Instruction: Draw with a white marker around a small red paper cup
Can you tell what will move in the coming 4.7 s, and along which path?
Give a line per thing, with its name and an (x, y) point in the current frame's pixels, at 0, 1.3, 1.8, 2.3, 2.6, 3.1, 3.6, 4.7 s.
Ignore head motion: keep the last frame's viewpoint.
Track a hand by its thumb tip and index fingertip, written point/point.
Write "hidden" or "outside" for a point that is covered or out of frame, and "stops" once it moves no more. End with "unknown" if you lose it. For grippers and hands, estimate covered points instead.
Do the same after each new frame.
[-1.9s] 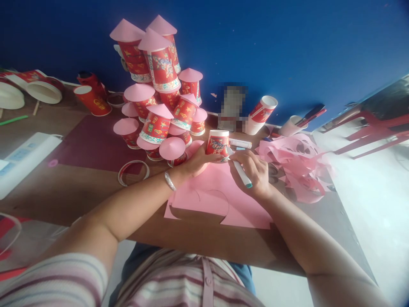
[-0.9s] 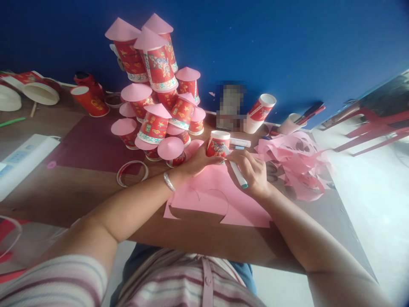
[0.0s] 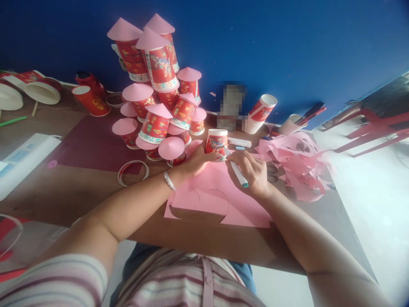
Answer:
white marker with teal end: (238, 171) (235, 173) (235, 173) (234, 173) (235, 173) (234, 173) (231, 177) (232, 174)

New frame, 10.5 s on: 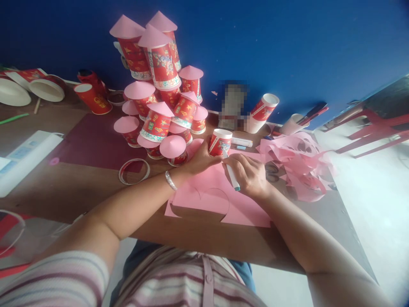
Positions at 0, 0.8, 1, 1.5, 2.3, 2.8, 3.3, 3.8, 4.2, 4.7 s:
white marker with teal end: (231, 174) (232, 174) (231, 176) (256, 139) (241, 120) (244, 161) (236, 176) stops
right hand: (232, 164)/(223, 163) (232, 164)/(222, 162) (230, 166)/(222, 164) (255, 141)/(242, 131) (243, 122)/(235, 123) (238, 155)/(230, 144) (231, 168)/(225, 164) (231, 165)/(223, 160) stops

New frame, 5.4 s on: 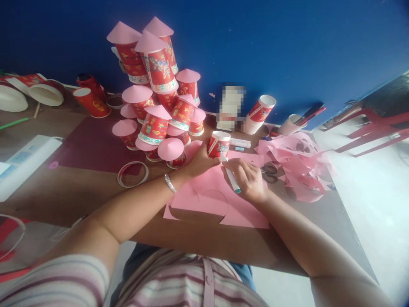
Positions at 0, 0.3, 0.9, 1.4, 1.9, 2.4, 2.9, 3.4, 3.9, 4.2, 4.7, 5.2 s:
small red patterned paper cup: (219, 146) (217, 146) (219, 147) (223, 153) (220, 163) (220, 163) (220, 163) (216, 159) (213, 156) stops
white marker with teal end: (231, 177) (234, 174) (241, 156) (244, 155) (241, 155) (240, 154) (240, 154) (245, 156) (234, 167) (233, 168) (233, 164) (253, 168)
left hand: (226, 160)/(222, 144) (228, 159)/(222, 146) (229, 161)/(227, 147) (235, 172)/(227, 139) (219, 148)/(224, 137) (218, 145)/(214, 147) (222, 161)/(220, 145) (227, 176)/(227, 162) (220, 170)/(220, 160) (224, 175)/(221, 165) (218, 170)/(219, 160) (219, 170)/(216, 155)
right hand: (231, 169)/(221, 164) (231, 172)/(219, 167) (232, 160)/(231, 152) (237, 158)/(235, 150) (231, 159)/(233, 153) (231, 157)/(232, 149) (229, 160)/(232, 151) (232, 159)/(236, 153) (221, 172)/(224, 164) (225, 173)/(223, 166) (227, 174)/(225, 163) (240, 159)/(234, 154)

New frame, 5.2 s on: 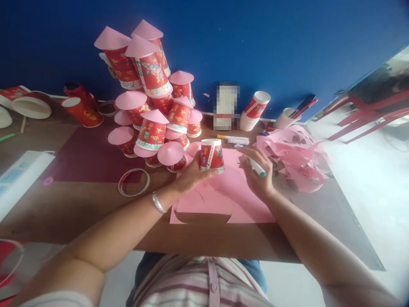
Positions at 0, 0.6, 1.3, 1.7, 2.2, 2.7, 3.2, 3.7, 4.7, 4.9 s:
white marker with teal end: (255, 165) (243, 186) (248, 183) (245, 185) (243, 185) (242, 185) (240, 185) (240, 185) stops
right hand: (241, 157)/(235, 152) (227, 175)/(226, 176) (231, 173)/(229, 173) (229, 171)/(228, 174) (229, 171)/(228, 174) (228, 173)/(226, 175) (227, 174)/(225, 174) (227, 173)/(224, 175) (226, 170)/(223, 173) (227, 170)/(224, 172)

